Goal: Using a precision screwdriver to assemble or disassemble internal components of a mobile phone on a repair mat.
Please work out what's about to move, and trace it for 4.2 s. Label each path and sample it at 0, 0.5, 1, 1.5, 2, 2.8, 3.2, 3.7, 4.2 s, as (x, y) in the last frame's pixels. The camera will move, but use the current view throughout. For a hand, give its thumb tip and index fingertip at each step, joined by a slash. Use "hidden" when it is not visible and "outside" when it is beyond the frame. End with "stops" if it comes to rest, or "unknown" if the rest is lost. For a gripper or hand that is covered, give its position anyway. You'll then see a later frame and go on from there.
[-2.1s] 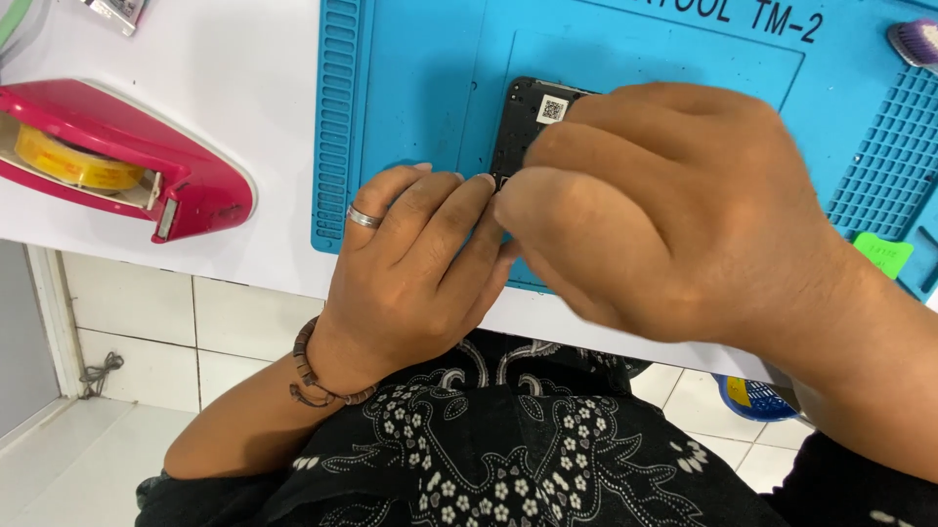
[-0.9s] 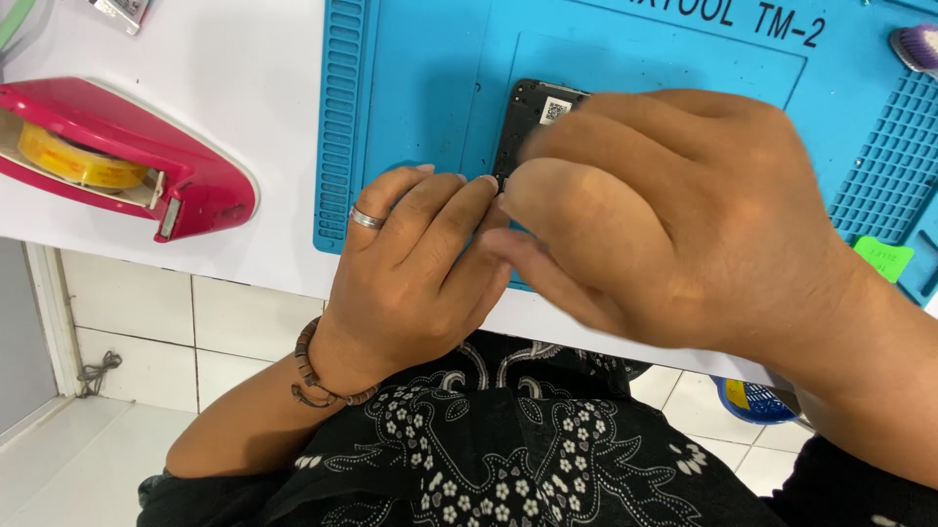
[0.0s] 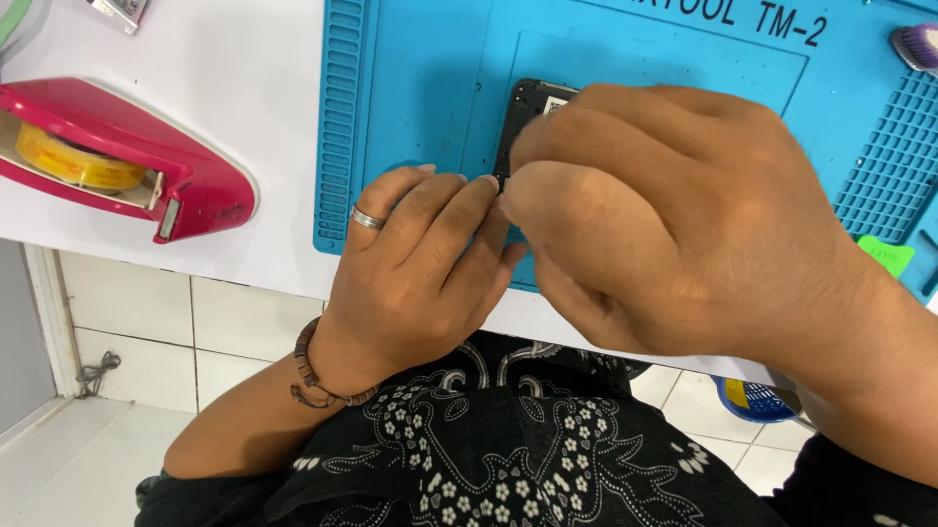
right hand: (564, 172)/(559, 209) (543, 175)/(564, 196) (529, 178)/(570, 204) (522, 183)/(570, 196) (507, 201)/(566, 181) (512, 188)/(563, 194) (527, 190)/(555, 198) (518, 208)/(550, 194) (520, 203)/(554, 201)

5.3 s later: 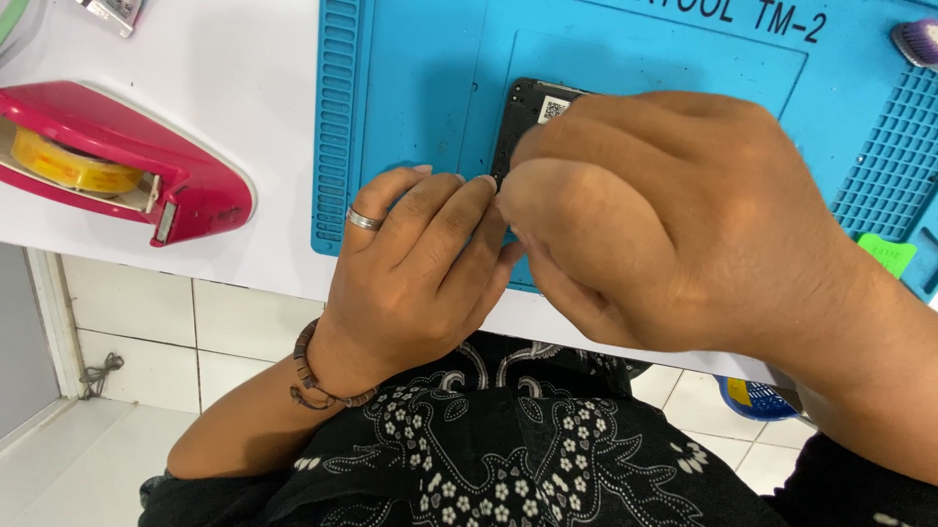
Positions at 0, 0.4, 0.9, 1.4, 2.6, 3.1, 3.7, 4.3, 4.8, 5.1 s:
left hand: (510, 232)/(499, 210) (505, 243)/(496, 226) (512, 249)/(498, 238) (509, 249)/(504, 235) (518, 249)/(502, 242) (501, 247)/(480, 221) (505, 247)/(497, 207) (513, 243)/(505, 222) (514, 248)/(505, 225) (525, 239)/(520, 217)
right hand: (539, 184)/(547, 205) (497, 220)/(545, 217) (508, 253)/(534, 255) (542, 218)/(535, 274) (547, 209)/(542, 242) (510, 221)/(566, 218) (517, 211)/(581, 201) (516, 231)/(594, 237) (540, 257)/(583, 242) (643, 213)/(648, 269)

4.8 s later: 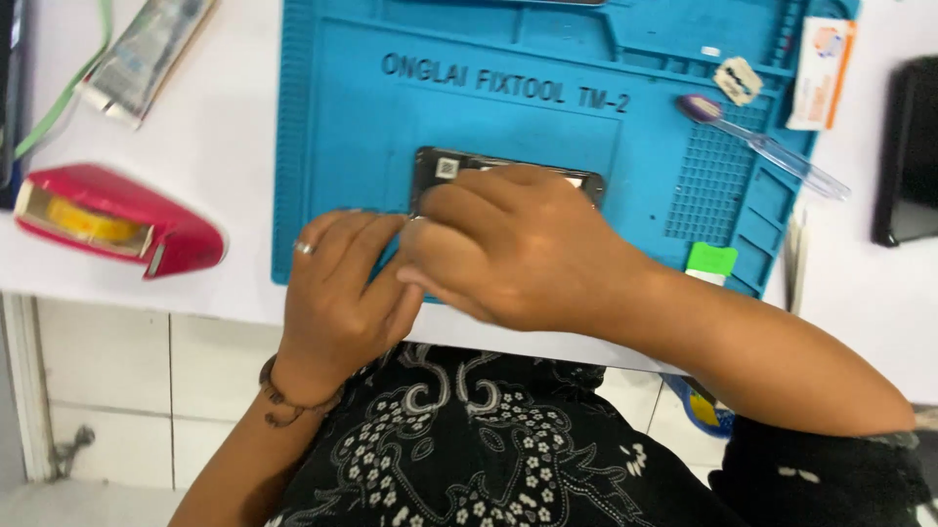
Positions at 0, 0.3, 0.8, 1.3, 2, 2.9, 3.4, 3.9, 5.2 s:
silver precision screwdriver: hidden hidden (781, 224) (791, 223) (577, 206) (578, 210) (565, 204) (510, 145) (443, 145)
left hand: (411, 258)/(408, 244) (426, 255)/(424, 240) (431, 255)/(425, 238) (422, 255)/(424, 238) (450, 229)/(442, 211) (455, 208)/(448, 214) (433, 198)/(438, 205) (404, 240)/(376, 189) (440, 232)/(410, 172)
right hand: (407, 254)/(438, 246) (472, 226)/(483, 261) (775, 206)/(829, 220) (790, 199)/(850, 218) (588, 195)/(650, 187) (584, 199)/(650, 196) (548, 206)/(614, 193) (487, 136)/(509, 122) (410, 118)/(439, 123)

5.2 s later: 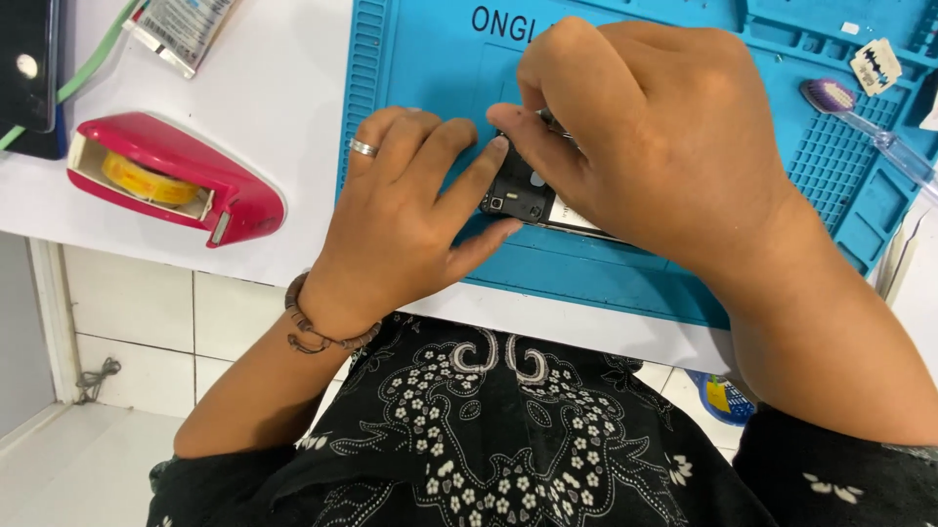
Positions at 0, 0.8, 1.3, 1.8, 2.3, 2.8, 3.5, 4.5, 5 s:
silver precision screwdriver: (550, 122) (538, 108) (545, 98) (547, 92) (541, 96) (541, 95) (533, 103) hidden hidden
right hand: (511, 86)/(556, 96) (544, 94)/(541, 81) (524, 86)/(546, 66) (515, 84)/(546, 54) (507, 83)/(545, 58) (510, 78)/(542, 53) (487, 92)/(539, 65) (506, 78)/(535, 51) (515, 84)/(539, 60)

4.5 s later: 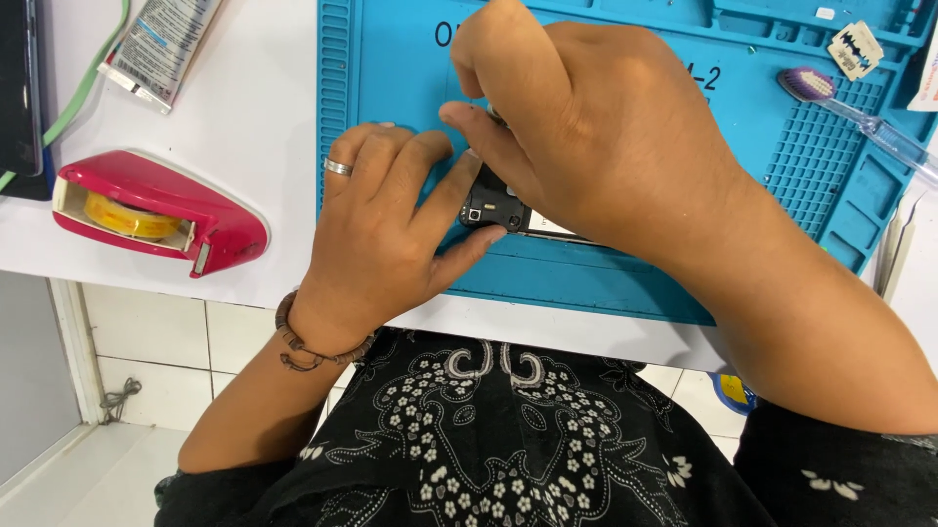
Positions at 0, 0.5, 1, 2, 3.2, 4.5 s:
right hand: (466, 94)/(485, 69) (474, 100)/(489, 78) (498, 106)/(485, 69) (502, 117)/(495, 96) (476, 92)/(513, 107) (503, 131)/(504, 120)

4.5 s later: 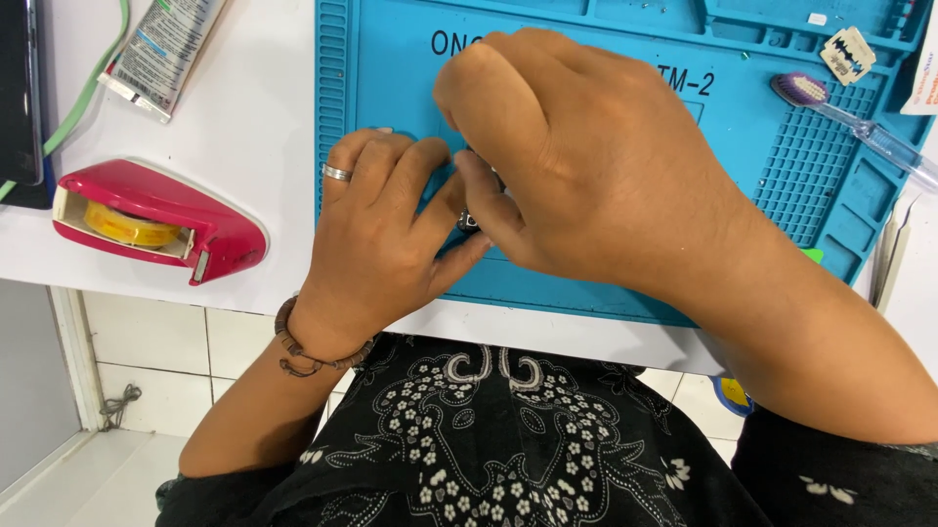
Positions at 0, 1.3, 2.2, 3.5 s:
right hand: (497, 137)/(497, 126) (457, 112)/(508, 124) (479, 101)/(510, 133) (489, 121)/(487, 121)

